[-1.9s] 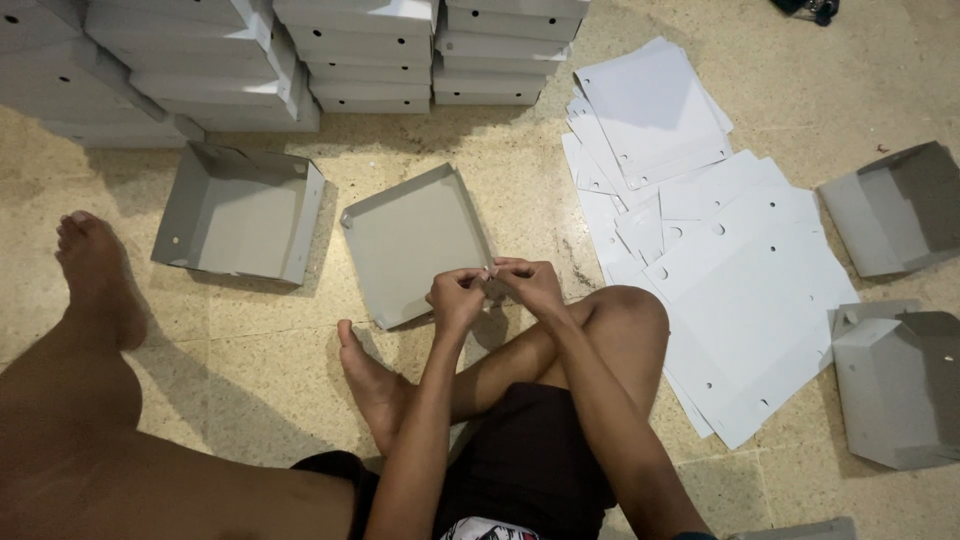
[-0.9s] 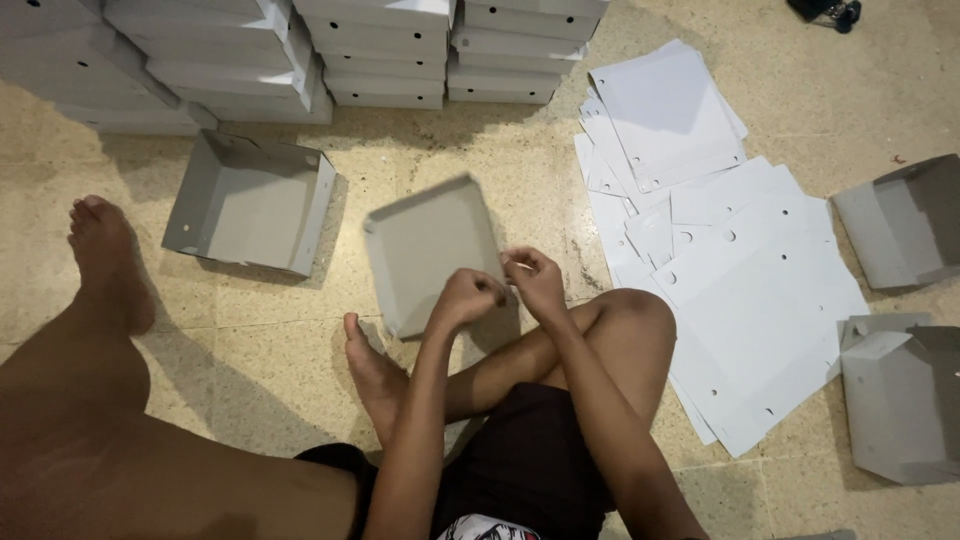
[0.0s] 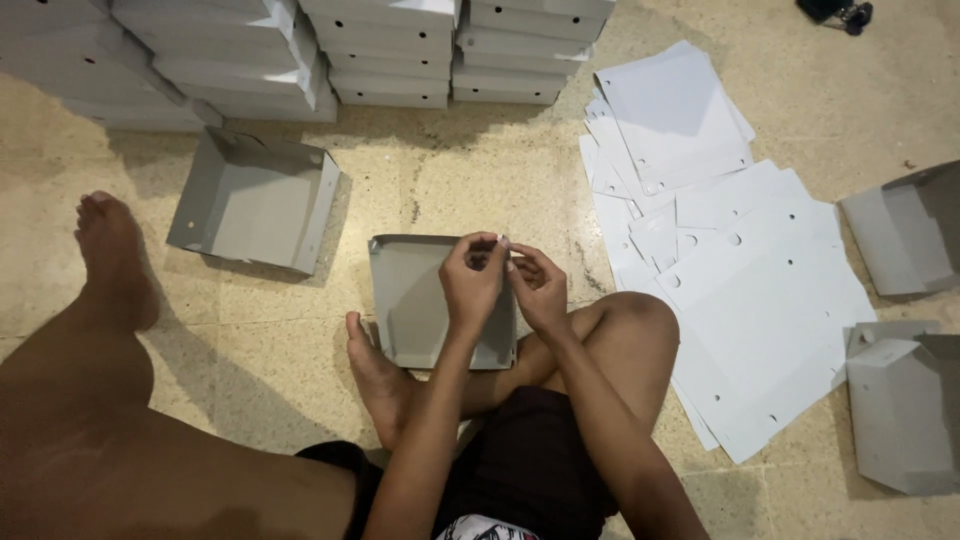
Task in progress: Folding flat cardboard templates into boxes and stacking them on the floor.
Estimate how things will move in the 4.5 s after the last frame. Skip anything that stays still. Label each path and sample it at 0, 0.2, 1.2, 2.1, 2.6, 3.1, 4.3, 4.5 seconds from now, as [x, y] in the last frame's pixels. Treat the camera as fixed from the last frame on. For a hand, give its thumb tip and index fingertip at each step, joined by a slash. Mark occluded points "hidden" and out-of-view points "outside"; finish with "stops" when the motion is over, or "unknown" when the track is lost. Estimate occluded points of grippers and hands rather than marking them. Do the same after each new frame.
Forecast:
shallow cardboard box lid: [438, 300] [441, 297] [435, 243] [434, 281] [433, 278] [432, 271] stops
left hand: [502, 245]/[495, 240] [502, 245]/[499, 241] [525, 256]/[524, 249] [514, 259]/[513, 251] [514, 256]/[515, 252] [513, 256]/[517, 255] [503, 254]/[503, 254] [499, 260]/[501, 259]
right hand: [509, 266]/[509, 245] [515, 260]/[512, 245] [535, 252]/[536, 251] [518, 255]/[520, 252] [521, 255]/[521, 254] [523, 257]/[528, 255] [506, 269]/[516, 252] [502, 273]/[518, 241]

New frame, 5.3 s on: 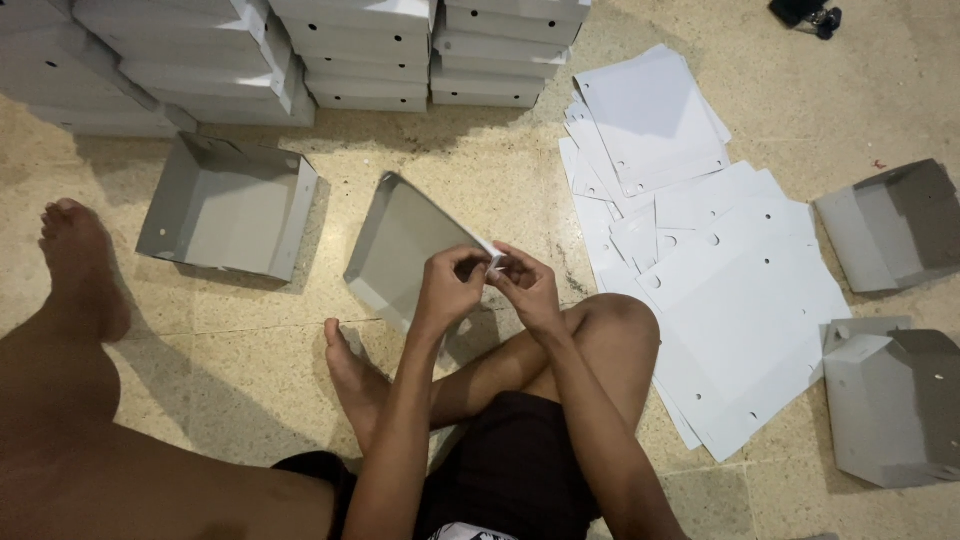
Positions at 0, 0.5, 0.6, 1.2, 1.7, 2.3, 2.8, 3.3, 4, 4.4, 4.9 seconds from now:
shallow cardboard box lid: [414, 255] [437, 232] [437, 235] [429, 234] [493, 239] [570, 353] [443, 402] [384, 265] [384, 344] stops
left hand: [481, 267]/[493, 262] [479, 293]/[484, 287] [475, 297]/[480, 291] [364, 265]/[364, 258] [383, 277]/[388, 235] [488, 455]/[467, 383] [431, 359]/[456, 345] [422, 332]/[448, 291] [473, 341]/[475, 330] [442, 346]/[453, 314] [459, 357]/[452, 373]
right hand: [491, 276]/[499, 244] [505, 268]/[505, 247] [498, 268]/[505, 248] [488, 268]/[500, 250] [519, 306]/[528, 289] [519, 443]/[540, 420] [410, 450]/[454, 410] [419, 330]/[463, 271] [455, 369]/[475, 329] [467, 357]/[484, 324] [482, 351]/[484, 336]

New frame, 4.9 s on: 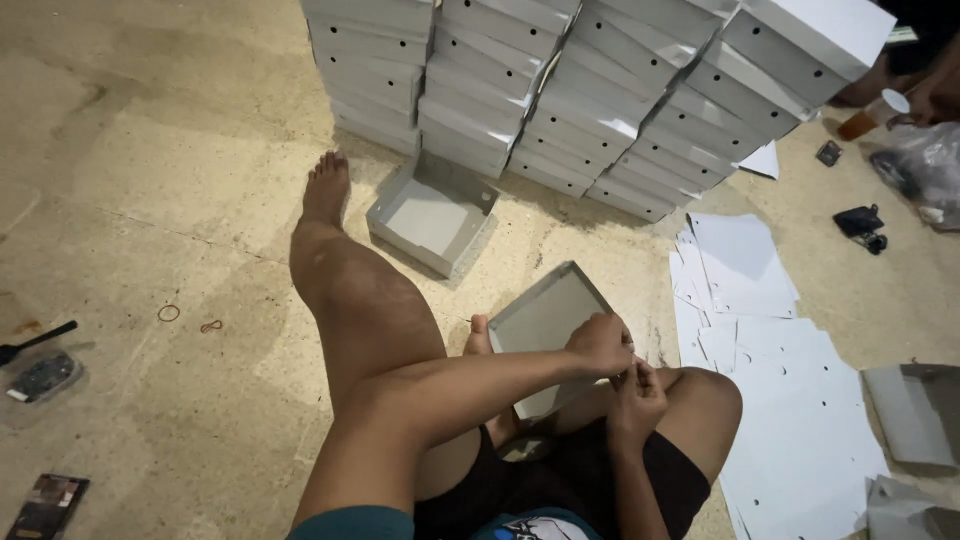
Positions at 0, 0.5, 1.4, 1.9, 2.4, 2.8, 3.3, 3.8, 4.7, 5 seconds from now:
shallow cardboard box lid: [552, 333] [557, 331] [581, 291] [626, 239] [613, 284] [610, 289] [597, 289] [603, 278] [559, 322] [574, 330]
left hand: [623, 358]/[615, 369] [627, 357]/[627, 364] [666, 332]/[663, 326] [681, 314]/[678, 306] [672, 324]/[673, 319] [662, 316]/[672, 323] [676, 327]/[674, 324] [653, 338]/[657, 344] [586, 378]/[604, 349] [487, 272]/[473, 235]
right hand: [630, 366]/[628, 359] [638, 361]/[634, 357] [666, 333]/[667, 330] [681, 317]/[690, 315] [681, 333]/[694, 326] [659, 337]/[691, 317] [673, 343]/[701, 316] [654, 357]/[679, 334] [601, 373]/[593, 366] [608, 376]/[605, 375]

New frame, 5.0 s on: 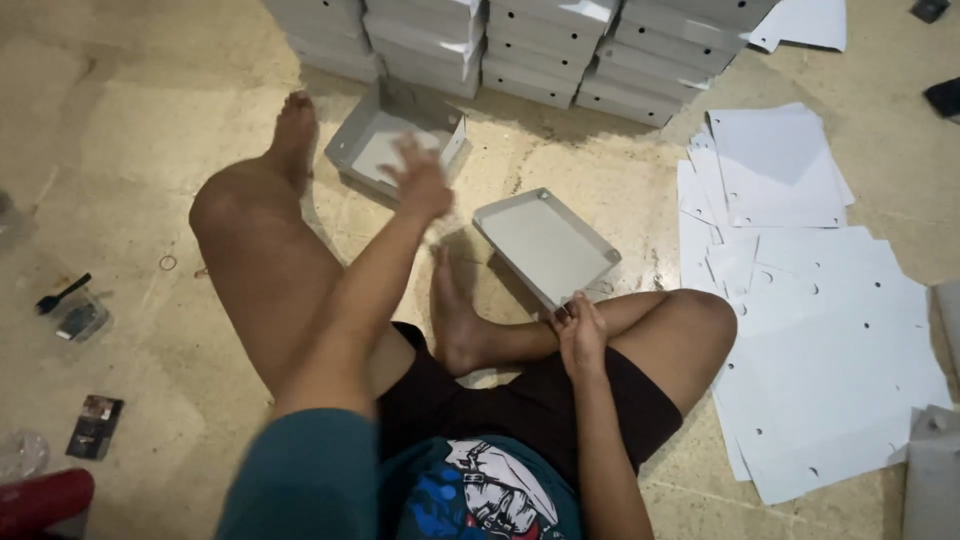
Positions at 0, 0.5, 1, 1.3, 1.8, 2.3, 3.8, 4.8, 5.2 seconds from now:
shallow cardboard box lid: [546, 247] [674, 269] [716, 236] [665, 152] [554, 145] [546, 187] [577, 165] [617, 147] [624, 117]
deep cardboard box base: [394, 143] [495, 205] [543, 199] [537, 199] [532, 199] [539, 211] [598, 189] [641, 206] [655, 148]
left hand: [448, 191]/[432, 152] [538, 252]/[537, 244] [562, 271]/[549, 231] [528, 246]/[494, 228] [535, 257]/[501, 236] [543, 262]/[539, 211] [573, 203]/[582, 176] [596, 192]/[607, 149] [599, 194]/[613, 142]
right hand: [576, 293]/[574, 293] [662, 337]/[676, 331] [714, 288]/[739, 283] [683, 194]/[704, 167] [587, 164]/[586, 141] [556, 276]/[575, 231] [603, 212]/[607, 191] [629, 234]/[703, 198] [635, 208]/[680, 165]

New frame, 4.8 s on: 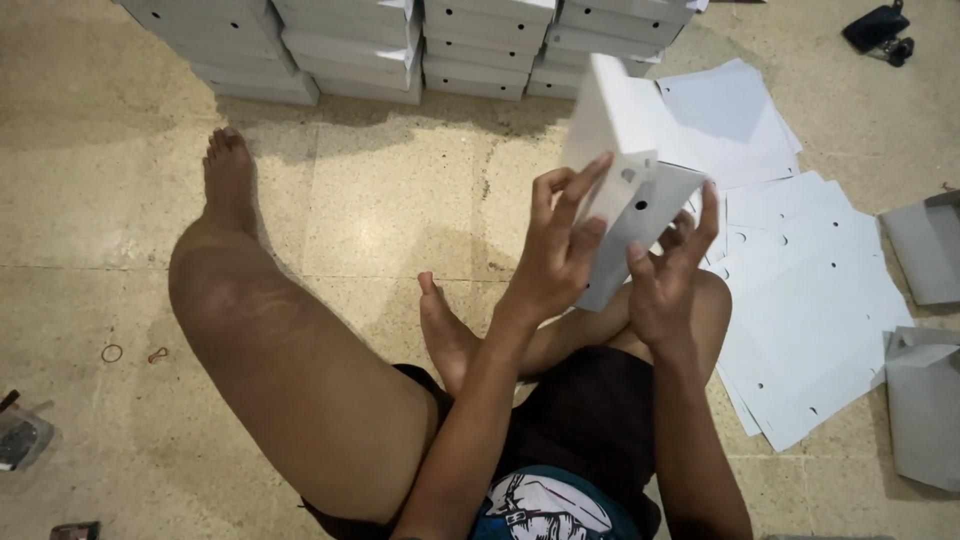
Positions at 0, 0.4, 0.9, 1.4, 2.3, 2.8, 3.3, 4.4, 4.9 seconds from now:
shallow cardboard box lid: [607, 158] [622, 133] [636, 109] [636, 110] [642, 107] [576, 139] [563, 213] hidden hidden
deep cardboard box base: [645, 218] [664, 165] [698, 134] [686, 135] [705, 132] [625, 162] [596, 249] hidden hidden
left hand: [599, 214]/[600, 163] [611, 223]/[616, 165] [603, 260]/[611, 225] [613, 229]/[593, 153] [572, 236]/[605, 185] [580, 203]/[571, 140] [596, 226]/[602, 205] [541, 273]/[518, 255] [532, 267]/[515, 252]
right hand: [634, 246]/[704, 198] [651, 232]/[691, 178] [692, 266]/[703, 229] [638, 247]/[722, 197] [656, 256]/[664, 237] [583, 274]/[666, 203] [627, 245]/[650, 214] unknown

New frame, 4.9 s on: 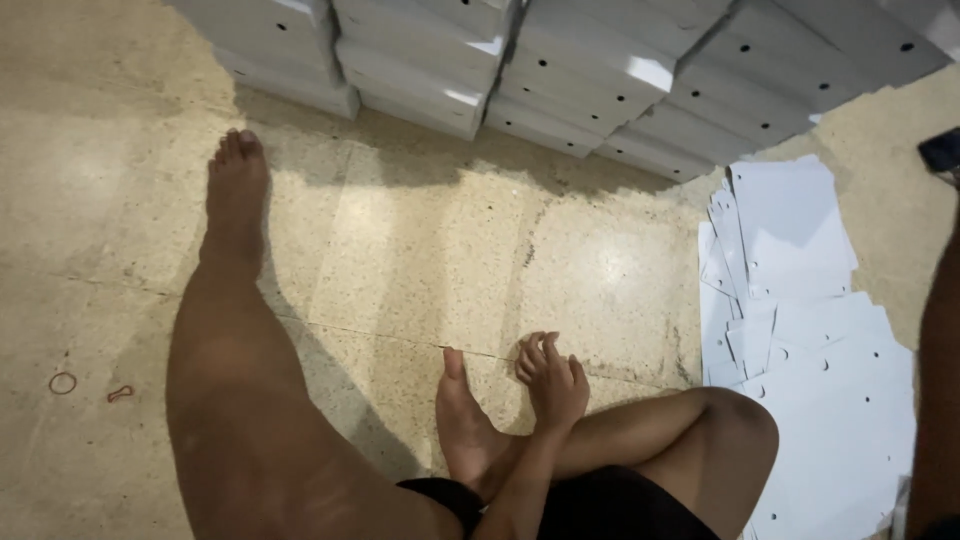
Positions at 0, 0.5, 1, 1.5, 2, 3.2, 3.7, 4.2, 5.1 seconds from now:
large flat cardboard template: [840, 428] [840, 428] [840, 428] [840, 428] [840, 428] [840, 428] [840, 428] [832, 485] [718, 368]
left hand: [573, 357]/[557, 336] [577, 366]/[563, 339] [571, 362]/[563, 336] [571, 355]/[561, 330] [573, 356]/[562, 331] [556, 360]/[552, 329] [552, 363]/[548, 332] [548, 361]/[545, 331] [608, 369]/[526, 352]

